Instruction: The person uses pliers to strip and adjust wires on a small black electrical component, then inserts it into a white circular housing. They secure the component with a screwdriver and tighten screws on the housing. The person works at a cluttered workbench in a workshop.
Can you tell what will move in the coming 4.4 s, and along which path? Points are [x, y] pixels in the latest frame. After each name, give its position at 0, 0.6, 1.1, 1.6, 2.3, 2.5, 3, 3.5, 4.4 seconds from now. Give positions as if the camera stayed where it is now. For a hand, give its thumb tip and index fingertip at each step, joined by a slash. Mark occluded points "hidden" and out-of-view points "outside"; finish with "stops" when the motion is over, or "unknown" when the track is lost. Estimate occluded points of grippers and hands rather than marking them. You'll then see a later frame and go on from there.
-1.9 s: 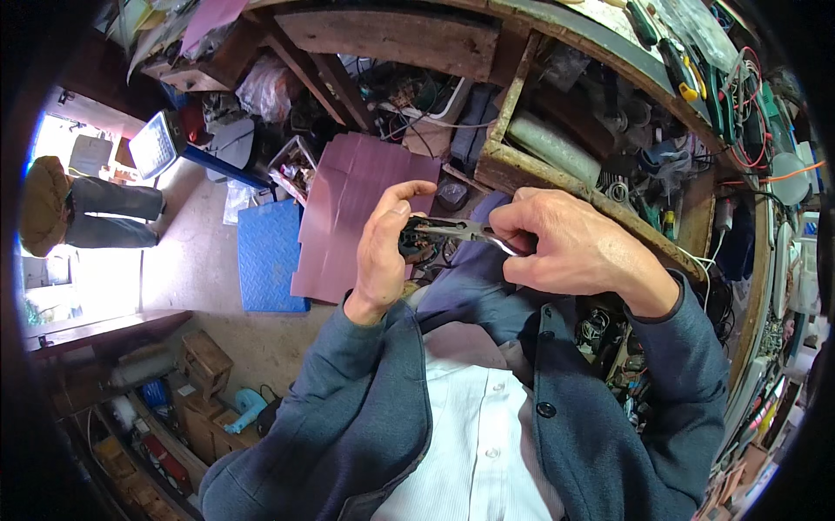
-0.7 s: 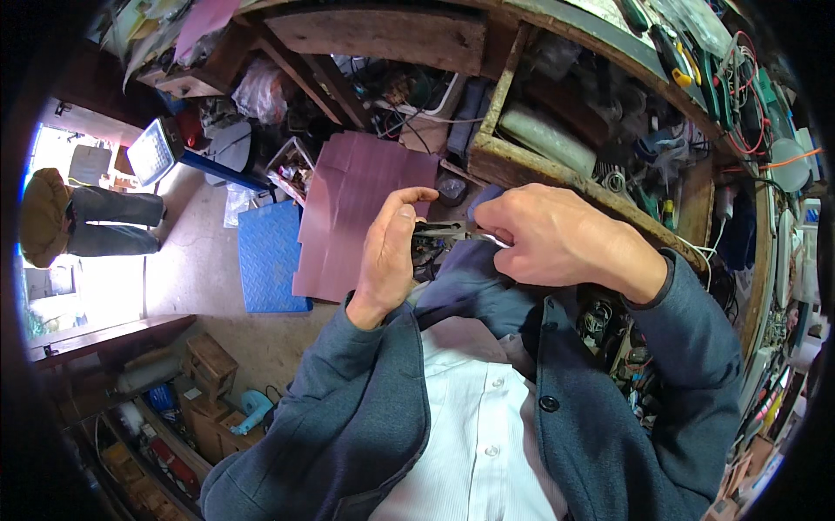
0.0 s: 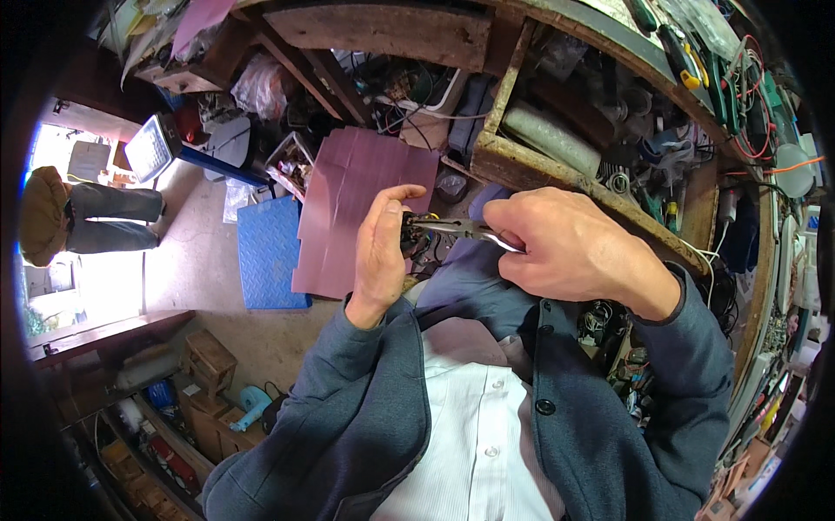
needle-nose pliers: [470, 229] [464, 227] [468, 226] [472, 231] [467, 254] [470, 256] [472, 266] [469, 272] [469, 280]
round black connector with wires and cord: [410, 232] [418, 233] [406, 221] [407, 220] [404, 231] [412, 236] [422, 247] [420, 253] [428, 261]
left hand: [390, 198]/[420, 190] [396, 204]/[430, 208] [382, 194]/[421, 196] [382, 193]/[419, 197] [380, 201]/[408, 211] [391, 204]/[419, 217] [408, 214]/[441, 243] [407, 220]/[431, 248] [413, 223]/[431, 254]
right hand: [514, 252]/[515, 242] [505, 256]/[510, 248] [514, 251]/[514, 244] [514, 262]/[529, 252] [496, 285]/[519, 275] [495, 286]/[519, 274] [498, 286]/[514, 294] [493, 289]/[504, 292] [495, 306]/[503, 299]

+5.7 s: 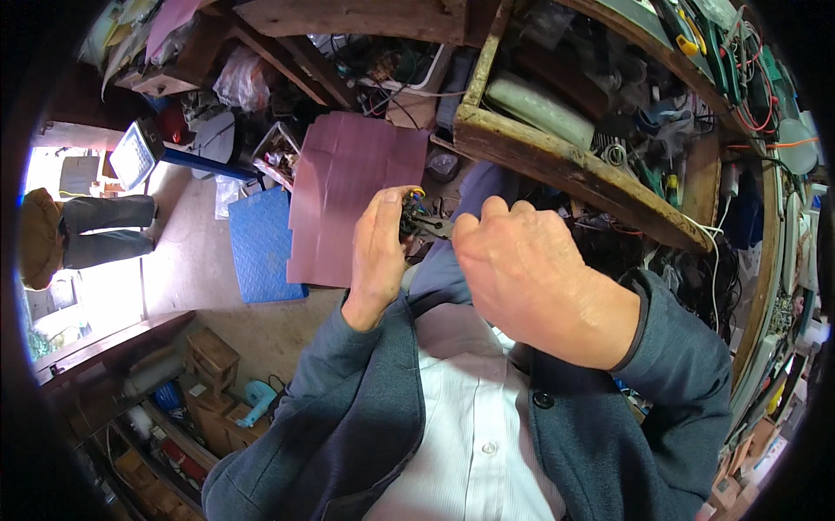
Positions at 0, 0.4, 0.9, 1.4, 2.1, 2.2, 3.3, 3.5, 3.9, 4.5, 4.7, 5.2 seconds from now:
needle-nose pliers: [444, 228] [430, 233] [499, 140] [588, 131] [622, 153] stops
round black connector with wires and cord: [410, 218] [408, 216] [371, 198] [433, 156] [490, 147] [485, 155] [330, 79] [308, 86] [320, 103] [299, 118] [303, 118] [288, 142]
white electric kettle: hidden hidden hidden hidden hidden outside [253, 87] [258, 98] [272, 107] [261, 121] [264, 122] [264, 141]
left hand: [388, 188]/[420, 193] [387, 191]/[414, 192] [346, 171]/[394, 182] [444, 138]/[453, 125] unknown
right hand: [485, 264]/[490, 243] [474, 267]/[479, 256] [523, 179]/[543, 171] [586, 137]/[604, 110] [493, 175]/[508, 107] [485, 187]/[497, 121] [347, 130]/[357, 35] [337, 132]/[341, 36] [321, 152]/[329, 64] [316, 159]/[317, 80] [319, 158]/[317, 82] [305, 179]/[297, 106]

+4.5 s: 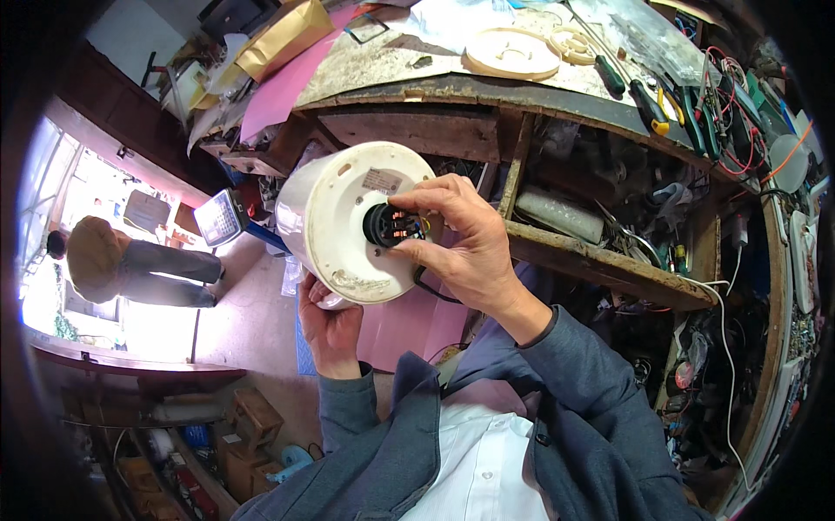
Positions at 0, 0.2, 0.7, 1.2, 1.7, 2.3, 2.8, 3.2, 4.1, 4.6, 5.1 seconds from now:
round black connector with wires and cord: [386, 225] [389, 226] [378, 239] [380, 247] [363, 258] [367, 256] [388, 238] [483, 171] [494, 195] [500, 199] [496, 188]
white electric kettle: [350, 220] [353, 221] [349, 235] [356, 241] [347, 249] [353, 247] [352, 235] [305, 105] [340, 28] [356, 17] [363, 15]
left hand: [313, 269]/[313, 266] [313, 270]/[313, 266] [318, 283]/[320, 276] [323, 281]/[338, 256] [321, 285]/[339, 257] [320, 282]/[340, 255] [313, 283]/[310, 288] [256, 149]/[262, 159] [321, 11]/[313, 18] [336, 14]/[331, 16] [361, 71]/[339, 65]
right hand: [395, 253]/[398, 203] [397, 252]/[398, 204] [387, 265]/[385, 218] [387, 276]/[385, 227] [379, 286]/[372, 237] [380, 283]/[377, 237] [396, 262]/[394, 219] [482, 187]/[488, 156] [493, 212]/[501, 181] [492, 217]/[500, 187] [493, 203]/[502, 176]

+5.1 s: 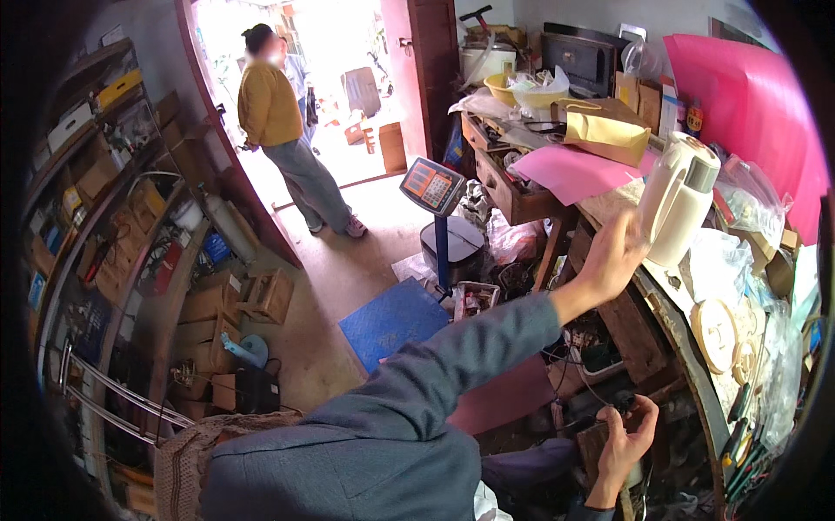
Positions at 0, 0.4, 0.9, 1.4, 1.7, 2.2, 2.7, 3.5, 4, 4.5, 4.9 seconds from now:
left hand: [645, 247]/[637, 225] [543, 390]/[541, 380] [534, 419]/[504, 424] [533, 422]/[506, 425] [531, 424]/[505, 427] [528, 427]/[506, 430] [530, 432]/[510, 435] stops

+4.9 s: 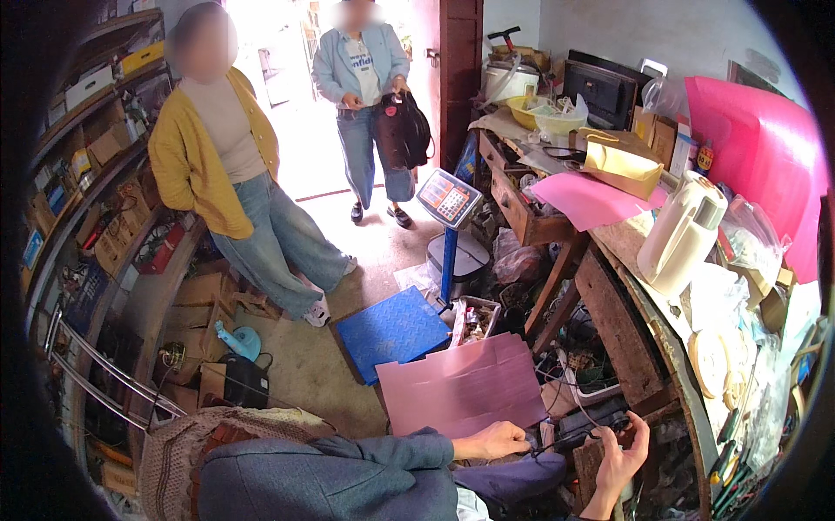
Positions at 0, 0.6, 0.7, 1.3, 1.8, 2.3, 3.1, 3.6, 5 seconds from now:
needle-nose pliers: hidden hidden hidden hidden hidden hidden [641, 506] [643, 493] [573, 465]
round black connector with wires and cord: [618, 421] [619, 422] [618, 422] [619, 422] [611, 424] [581, 415] [561, 417] [556, 409] [548, 422]
left hand: [527, 446]/[509, 449] [525, 448]/[510, 451] [525, 449]/[510, 452] [525, 451]/[514, 453] [555, 436]/[569, 416] [569, 412]/[584, 400] [551, 423]/[571, 403] [551, 411]/[562, 397] [541, 436]/[559, 406]
right hand: [609, 430]/[629, 416] [607, 429]/[626, 417] [607, 429]/[626, 418] [608, 428]/[629, 415] [598, 432]/[622, 418] [566, 428]/[596, 407] [559, 436]/[572, 425] [642, 481]/[644, 493] [553, 496]/[563, 497]

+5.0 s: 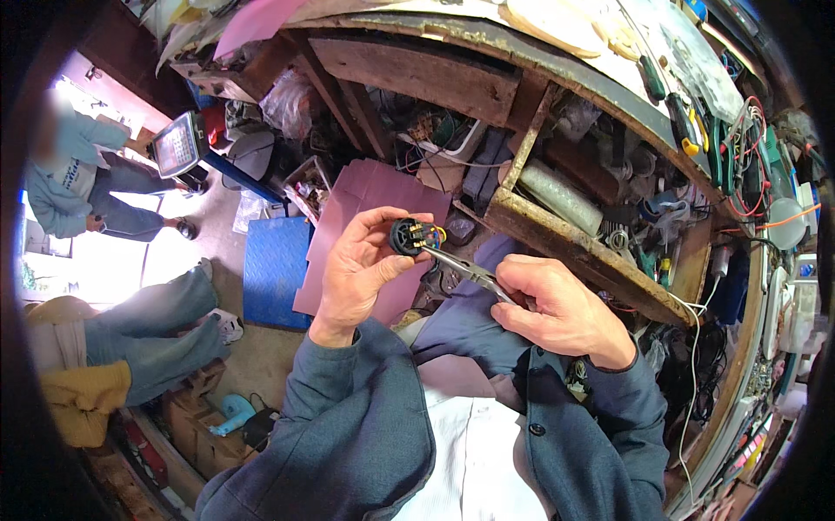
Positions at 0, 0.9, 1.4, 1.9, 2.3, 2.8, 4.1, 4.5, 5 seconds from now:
needle-nose pliers: [478, 272] [489, 267] [496, 284] [499, 284] [489, 288] [489, 282] [480, 275] [485, 275] [480, 281]
round black connector with wires and cord: [408, 237] [413, 242] [417, 253] [421, 259] [424, 265] [430, 269] [424, 264] [421, 263] [425, 270]
left hand: [414, 261]/[404, 208] [418, 266]/[415, 215] [424, 277]/[415, 226] [425, 282]/[420, 233] [432, 286]/[422, 237] [436, 289]/[434, 244] [429, 280]/[426, 242] [422, 281]/[423, 240] [425, 284]/[427, 247]
right hand: [503, 311]/[518, 298] [521, 306]/[535, 292] [513, 321]/[532, 314] [523, 323]/[541, 313] [516, 329]/[523, 315] [525, 315]/[530, 302] [516, 307]/[516, 299] [521, 305]/[522, 295] [512, 315]/[519, 300]

